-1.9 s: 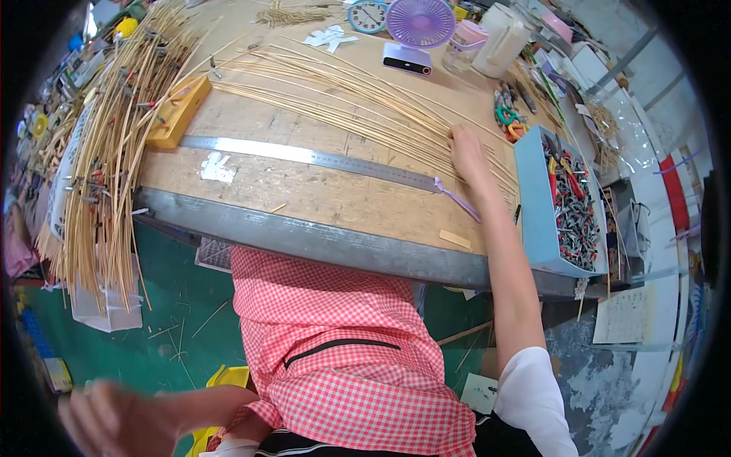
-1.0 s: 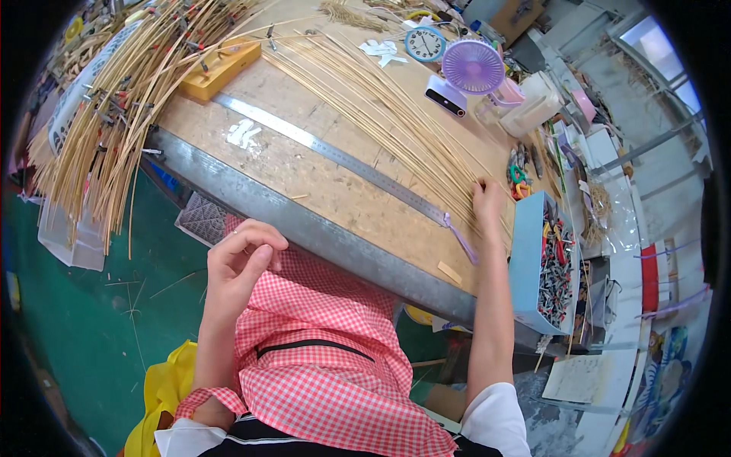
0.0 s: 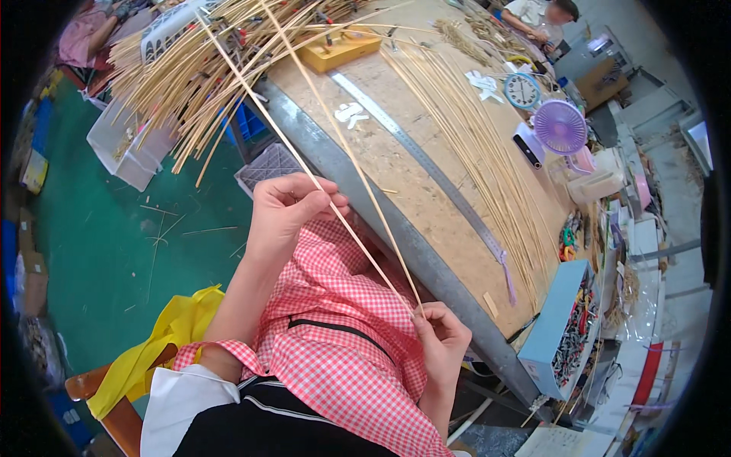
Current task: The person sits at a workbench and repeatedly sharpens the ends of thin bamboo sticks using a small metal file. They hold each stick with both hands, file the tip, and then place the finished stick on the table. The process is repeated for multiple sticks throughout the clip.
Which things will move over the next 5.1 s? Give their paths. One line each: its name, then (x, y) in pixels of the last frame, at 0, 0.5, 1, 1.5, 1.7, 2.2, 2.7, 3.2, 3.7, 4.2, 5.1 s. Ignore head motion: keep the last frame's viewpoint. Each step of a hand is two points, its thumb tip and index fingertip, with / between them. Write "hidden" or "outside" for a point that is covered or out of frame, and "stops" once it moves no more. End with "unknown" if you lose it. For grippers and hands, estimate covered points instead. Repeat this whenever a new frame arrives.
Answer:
bunch of thin bamboo sticks: (331, 177) (336, 188) (317, 178) (331, 196) (334, 197) (338, 197) (348, 201) (348, 200) (354, 208) (396, 227) (554, 264)
single thin bamboo stick: hidden hidden hidden hidden hidden hidden (458, 177) (363, 220) hidden hidden hidden
left hand: (327, 194)/(334, 189) (344, 203)/(351, 197) (337, 204)/(345, 200) (346, 223)/(353, 218) (351, 226)/(355, 221) (355, 229)/(361, 224) (368, 239)/(374, 234) (363, 225)/(369, 223) (367, 229)/(372, 225) (400, 223)/(408, 209) (468, 268)/(479, 263)
right hand: (417, 318)/(418, 316) (435, 320)/(436, 309) (419, 326)/(419, 311) (511, 246)/(513, 244) (508, 246)/(512, 245) (517, 248)/(519, 246) (501, 305)/(502, 302) (428, 311)/(429, 304) (409, 315)/(413, 308) (411, 305)/(415, 300) (505, 263)/(512, 260)

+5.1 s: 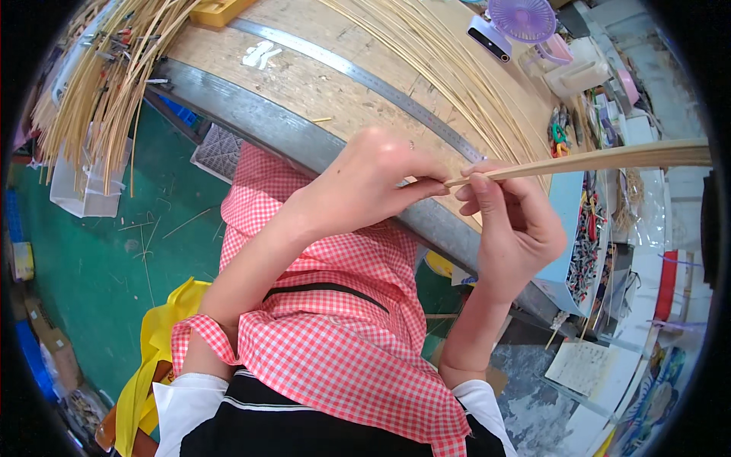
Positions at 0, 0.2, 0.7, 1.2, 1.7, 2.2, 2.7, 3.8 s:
bunch of thin bamboo sticks: (548, 167) (547, 157) (529, 151) (497, 130) (488, 135) (482, 129) (491, 170) (490, 184)
small metal clip: hidden hidden hidden hidden hidden (475, 207) (419, 216) (407, 223)
left hand: (434, 189)/(446, 179) (434, 187)/(442, 178) (429, 183)/(444, 161) (366, 197)/(376, 195) (357, 211)/(369, 208) (355, 211)/(364, 209) (365, 221)/(376, 212) (364, 227)/(375, 221)
right hand: (478, 175)/(487, 169) (482, 169)/(489, 168) (472, 158)/(467, 170) (585, 239)/(588, 239) (576, 246)/(579, 247) (488, 217)/(493, 206) (423, 227)/(420, 211) (426, 222)/(427, 201)

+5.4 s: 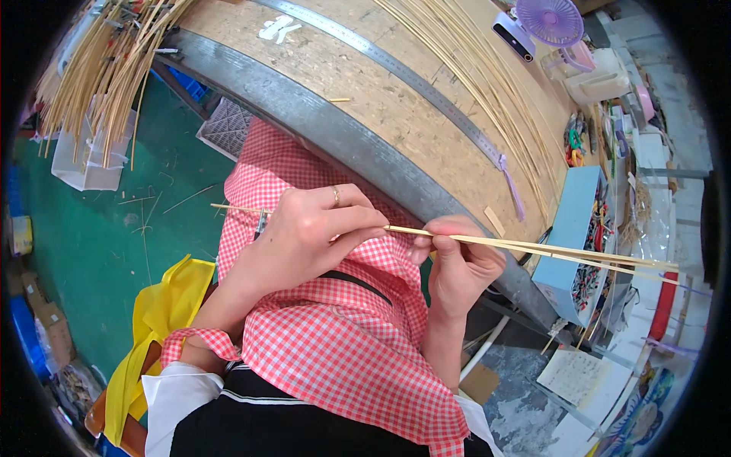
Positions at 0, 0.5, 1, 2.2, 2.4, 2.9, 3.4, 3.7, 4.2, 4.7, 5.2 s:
bunch of thin bamboo sticks: (457, 238) (455, 239) (442, 229) (408, 215) (409, 210) (418, 223) (425, 254) (440, 252) (440, 250) (429, 255) (395, 230)
small metal clip: (262, 223) (259, 223) (247, 234) (297, 208) (301, 206) (282, 216) (255, 232) (277, 235) (272, 236) (266, 234) (252, 227)
left hand: (370, 235)/(379, 220) (378, 235)/(387, 222) (373, 231)/(386, 225) (348, 219)/(362, 180) (306, 197)/(317, 150) (332, 200)/(335, 188) (380, 260)/(395, 239) (377, 253)/(391, 240) (383, 251)/(392, 239) (391, 258)/(396, 252) (373, 237)/(385, 225)
right hand: (434, 233)/(435, 224) (436, 233)/(435, 226) (471, 234)/(471, 222) (543, 252)/(531, 244) (569, 271)/(557, 258) (580, 297)/(568, 279) (513, 274)/(502, 261) (498, 259)/(491, 250) (430, 248)/(433, 241) (437, 255)/(441, 249) (571, 266)/(575, 264)

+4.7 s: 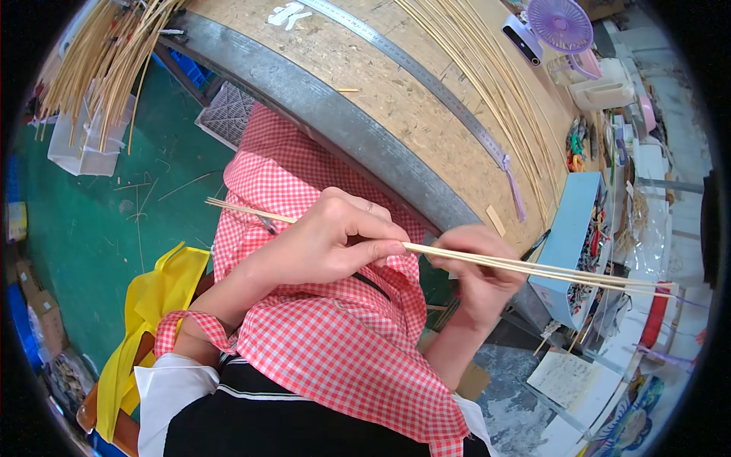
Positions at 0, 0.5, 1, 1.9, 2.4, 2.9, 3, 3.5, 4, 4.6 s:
bunch of thin bamboo sticks: (434, 251) (400, 224) (409, 212) (405, 204) (408, 213) (410, 214) (411, 214) (412, 211) (420, 224) (418, 233)
small metal clip: (267, 224) (253, 217) (239, 208) (241, 208) (248, 211) (250, 212) (251, 213) (249, 204) (245, 211) (241, 208)
small metal clip: hidden hidden hidden (437, 219) (412, 219) (419, 221) (419, 220) (412, 218) (399, 238) hidden
left hand: (395, 253)/(400, 246) (377, 231)/(390, 219) (376, 215)/(384, 204) (376, 208)/(379, 198) (380, 216)/(390, 208) (380, 217)/(391, 207) (381, 217)/(390, 206) (371, 205)/(381, 197) (363, 226)/(374, 215) (374, 233)/(384, 216)
right hand: (442, 252)/(446, 245) (567, 269)/(571, 267) (593, 273)/(596, 271) (439, 231)/(441, 212) (408, 225)/(406, 211) (411, 227)/(412, 210) (414, 228)/(411, 209) (409, 229)/(405, 211) (456, 227)/(453, 213) (374, 236)/(376, 215)

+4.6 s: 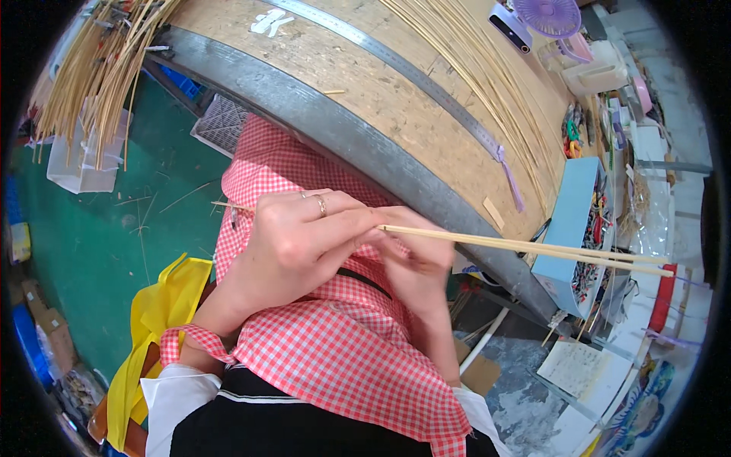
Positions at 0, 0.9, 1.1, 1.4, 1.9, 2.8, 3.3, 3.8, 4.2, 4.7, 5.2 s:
bunch of thin bamboo sticks: (411, 231) (411, 219) (407, 224) (403, 228) (400, 252) (354, 226) (353, 214) (366, 205) (359, 215) stops
small metal clip: (234, 216) (229, 238) (228, 243) (218, 240) (218, 236) (164, 211) (159, 214) (164, 213) (166, 214) (170, 214) (173, 213)
small metal clip: hidden hidden hidden hidden hidden hidden hidden (447, 197) (421, 227) (409, 225) (414, 225)
left hand: (366, 233)/(375, 215) (367, 231)/(377, 217) (365, 237)/(377, 220) (382, 239)/(394, 221) (383, 254)/(384, 256) (374, 233)/(378, 222) (361, 218)/(366, 208) (358, 207)/(359, 200) (365, 218)/(373, 211) (368, 220)/(375, 209) (371, 223)/(378, 211)
right hand: (368, 236)/(369, 215) (496, 214)/(494, 205) (497, 215)/(492, 209) (478, 221)/(473, 220) (481, 265)/(475, 252) (572, 266)/(575, 267) (592, 261)/(593, 269) (459, 207)/(464, 198) (426, 241)/(420, 227) (408, 230)/(400, 218) (405, 233)/(402, 218)

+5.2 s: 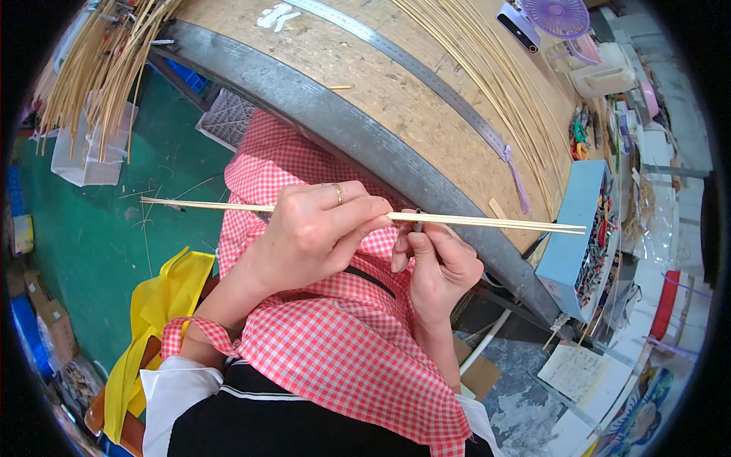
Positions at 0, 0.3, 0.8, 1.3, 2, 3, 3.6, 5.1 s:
bunch of thin bamboo sticks: (365, 214) (364, 212) (388, 214) (381, 167) hidden hidden hidden hidden
small metal clip: (176, 207) (178, 207) (199, 204) hidden hidden hidden hidden hidden
small metal clip: (263, 216) (262, 213) (304, 221) (268, 153) hidden hidden hidden hidden
small metal clip: (418, 223) (415, 222) (466, 244) (506, 233) hidden hidden hidden hidden
left hand: (375, 220)/(382, 208) (375, 216)/(380, 206) (326, 165)/(345, 156) (219, 133)/(217, 119) unknown
right hand: (409, 231)/(407, 216) (410, 231)/(408, 207) (512, 231)/(501, 225) (591, 267)/(590, 256) (558, 234)/(551, 222) (521, 99)/(526, 96) (527, 114)/(531, 115) (398, 232)/(392, 230)

